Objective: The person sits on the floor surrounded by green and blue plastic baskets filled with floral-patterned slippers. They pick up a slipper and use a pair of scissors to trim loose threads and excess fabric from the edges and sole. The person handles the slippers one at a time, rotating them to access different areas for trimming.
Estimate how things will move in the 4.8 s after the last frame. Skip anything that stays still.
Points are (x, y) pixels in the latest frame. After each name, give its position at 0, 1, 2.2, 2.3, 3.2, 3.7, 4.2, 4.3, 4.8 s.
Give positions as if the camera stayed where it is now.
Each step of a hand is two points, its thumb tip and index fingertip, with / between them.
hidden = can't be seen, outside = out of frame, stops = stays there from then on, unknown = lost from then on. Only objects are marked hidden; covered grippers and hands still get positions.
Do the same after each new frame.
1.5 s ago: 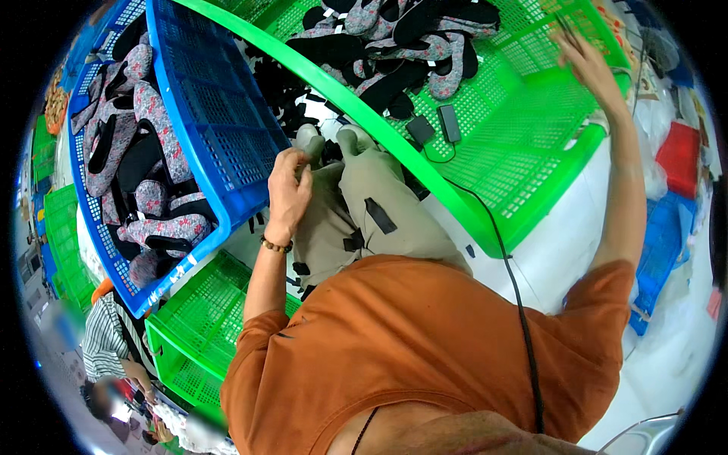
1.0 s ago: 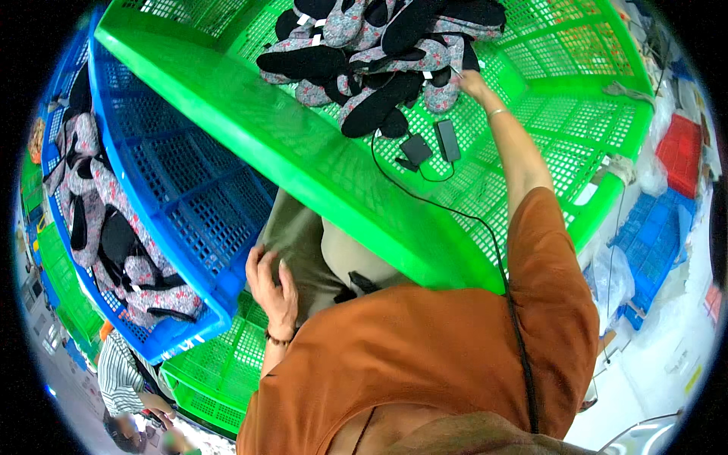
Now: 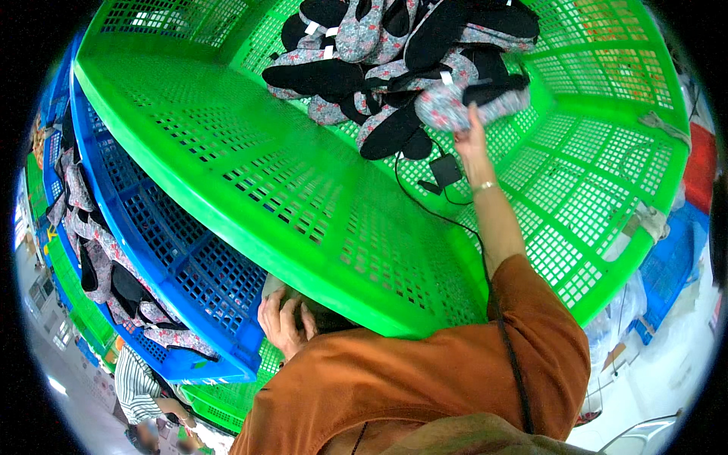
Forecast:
small thread scissors: hidden hidden hidden hidden hidden hidden (400, 124) (401, 130) (435, 120)
floral slipper with black sole: (472, 102) (449, 131) (466, 74) (448, 79) (171, 282) (168, 358) (185, 390) (186, 394) (190, 397)
floral slipper with black sole: hidden (421, 131) (423, 88) (407, 110) (180, 210) (174, 318) (171, 330) stops
bunch of floral slippers: hidden hidden hidden hidden hidden (391, 129) (401, 139) (401, 141) (416, 136)
left hand: (301, 305)/(295, 298) (301, 307)/(294, 301) (311, 312)/(304, 307) (302, 313)/(296, 308) (161, 299)/(170, 274) (153, 324)/(159, 299) (154, 316)/(156, 299) (153, 318)/(157, 299) (155, 317)/(161, 295)
right hand: (471, 105)/(464, 108) (453, 140)/(441, 139) (476, 63)/(461, 53) (456, 73)/(450, 63) (277, 85)/(280, 80) (403, 57)/(404, 78) (393, 140)/(408, 132) (393, 140)/(408, 132) (413, 133)/(429, 127)

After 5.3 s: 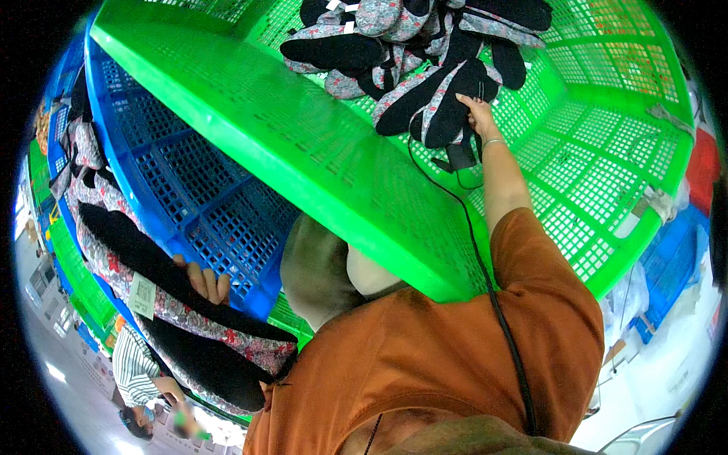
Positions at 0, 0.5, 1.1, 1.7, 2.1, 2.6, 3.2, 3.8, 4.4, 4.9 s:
small thread scissors: (481, 91) (477, 105) (457, 72) (502, 209) (514, 307) (510, 397) (372, 384) (416, 372) (400, 390) (395, 389)
floral slipper with black sole: (199, 358) (200, 359) (198, 314) (207, 297) (292, 365) (313, 388) (268, 420) (342, 346) (360, 361) (351, 364)
floral slipper with black sole: (188, 290) (188, 286) (199, 247) (233, 265) (327, 358) (342, 385) (279, 416) (390, 356) (333, 377) (333, 377)
bunch of floral slippers: (449, 105) (445, 114) (436, 110) (634, 330) (532, 348) (499, 370) (372, 368) (403, 377) (404, 405) (404, 405)
left hand: (162, 283)/(178, 250) (161, 278)/(180, 251) (170, 293)/(179, 262) (205, 306)/(222, 288) (291, 376)/(298, 346) (313, 398)/(313, 371) (275, 432)/(259, 405) (344, 355)/(340, 327) (360, 340)/(344, 319) (333, 342)/(327, 327)
right hand: (456, 95)/(469, 102) (457, 100)/(460, 108) (436, 94)/(443, 94) (633, 341)/(647, 331) (525, 382)/(537, 369) (504, 402)/(516, 394) (385, 382)/(372, 379) (420, 368)/(414, 369) (403, 385)/(402, 389) (400, 382)/(392, 387)

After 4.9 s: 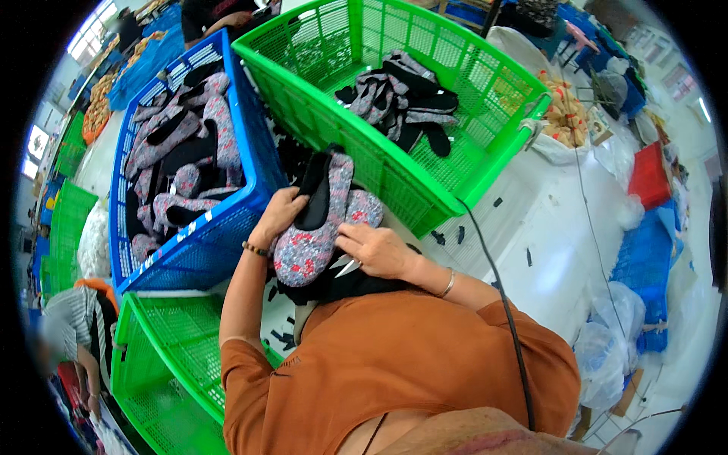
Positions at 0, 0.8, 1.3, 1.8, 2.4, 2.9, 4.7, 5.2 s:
small thread scissors: (349, 265) (350, 245) (328, 258) (332, 256) (340, 265) (334, 262) (344, 252) (348, 250)
floral slipper with black sole: (315, 218) (311, 249) (307, 249) (309, 250) (317, 247) (305, 249) (311, 243) (313, 241)
left hand: (307, 198)/(305, 202) (308, 226)/(296, 232) unknown
right hand: (354, 253)/(346, 243) (342, 242)/(334, 230) (333, 256)/(318, 240) (336, 252)/(321, 238) (344, 254)/(326, 242) (335, 256)/(321, 240) (339, 252)/(340, 237) (346, 248)/(345, 234)

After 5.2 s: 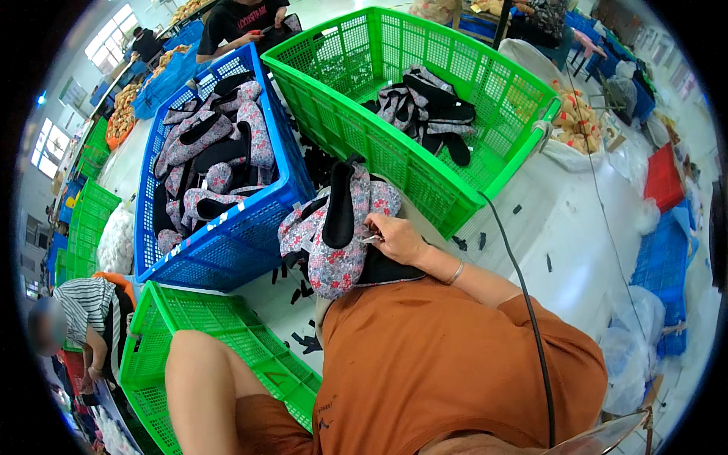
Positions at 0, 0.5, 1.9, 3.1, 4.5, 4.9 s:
small thread scissors: (373, 239) (372, 240) (379, 195) hidden (368, 230) (367, 232)
floral slipper with black sole: (340, 230) (341, 229) (336, 262) (324, 247) (326, 262) (328, 260)
right hand: (371, 237)/(370, 224) (371, 239)/(371, 225) (355, 215)/(348, 196) (375, 245)/(385, 232) (370, 223)/(387, 225) (371, 238)/(385, 228)

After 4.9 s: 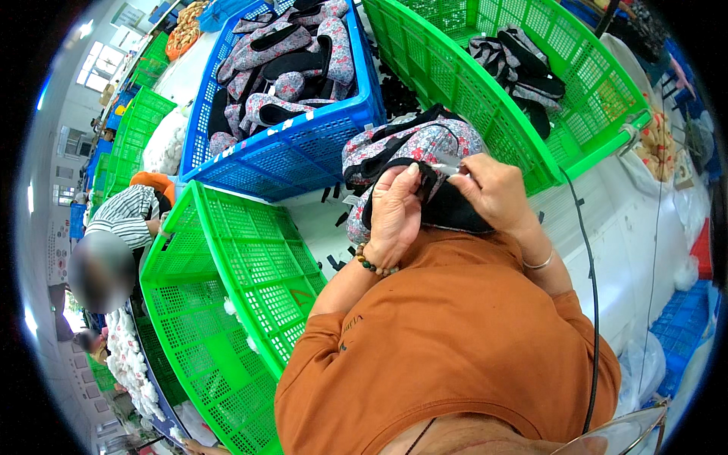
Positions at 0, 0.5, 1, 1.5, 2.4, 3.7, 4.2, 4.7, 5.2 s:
small thread scissors: (448, 169) (431, 170) (448, 171) (442, 176) (467, 148) (404, 148) (437, 120) (399, 184) (426, 133)
floral slipper with black sole: (398, 188) (395, 191) (398, 189) (400, 188) (414, 162) (376, 188) (373, 183) (364, 193) (348, 182)
left hand: (409, 168)/(411, 168) (406, 165)/(408, 165) (409, 167)/(409, 168) (415, 173)/(416, 177) (420, 250)/(436, 225) (384, 202)/(388, 164) (365, 195)/(373, 155) (345, 191)/(374, 151) (325, 171)/(358, 139)
right hand: (451, 177)/(467, 171) (436, 179)/(454, 175) (449, 176)/(464, 172) (449, 184)/(465, 180) (442, 183)/(445, 137) (409, 163)/(434, 151) (432, 138)/(454, 139) (405, 204)/(425, 183) (430, 145)/(438, 149)

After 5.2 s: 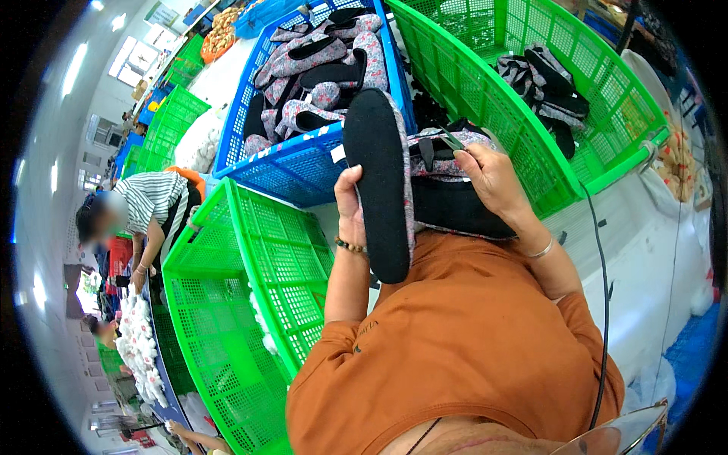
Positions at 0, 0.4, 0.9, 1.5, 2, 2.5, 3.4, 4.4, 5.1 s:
small thread scissors: (454, 143) (437, 153) (433, 163) (447, 182) (453, 167) (446, 176) (401, 199) (425, 186) (429, 191)
floral slipper with black sole: (380, 184) (386, 192) (372, 183) (377, 167) (428, 195) (432, 197) (434, 218) (457, 213) (458, 216)
left hand: (359, 172)/(391, 146) (364, 182)/(394, 150) (339, 163)/(366, 140) (379, 164)/(367, 150) (446, 245)/(449, 233) (399, 221)/(397, 213) (391, 235)/(398, 232) (403, 216)/(412, 205) (404, 213)/(412, 208)
right hand: (457, 153)/(464, 159) (441, 167)/(451, 161) (439, 175)/(450, 182) (435, 194)/(444, 184) (451, 177)/(453, 164) (452, 185)/(448, 167) (415, 206)/(408, 189) (432, 196)/(445, 192) (440, 205)/(447, 199)

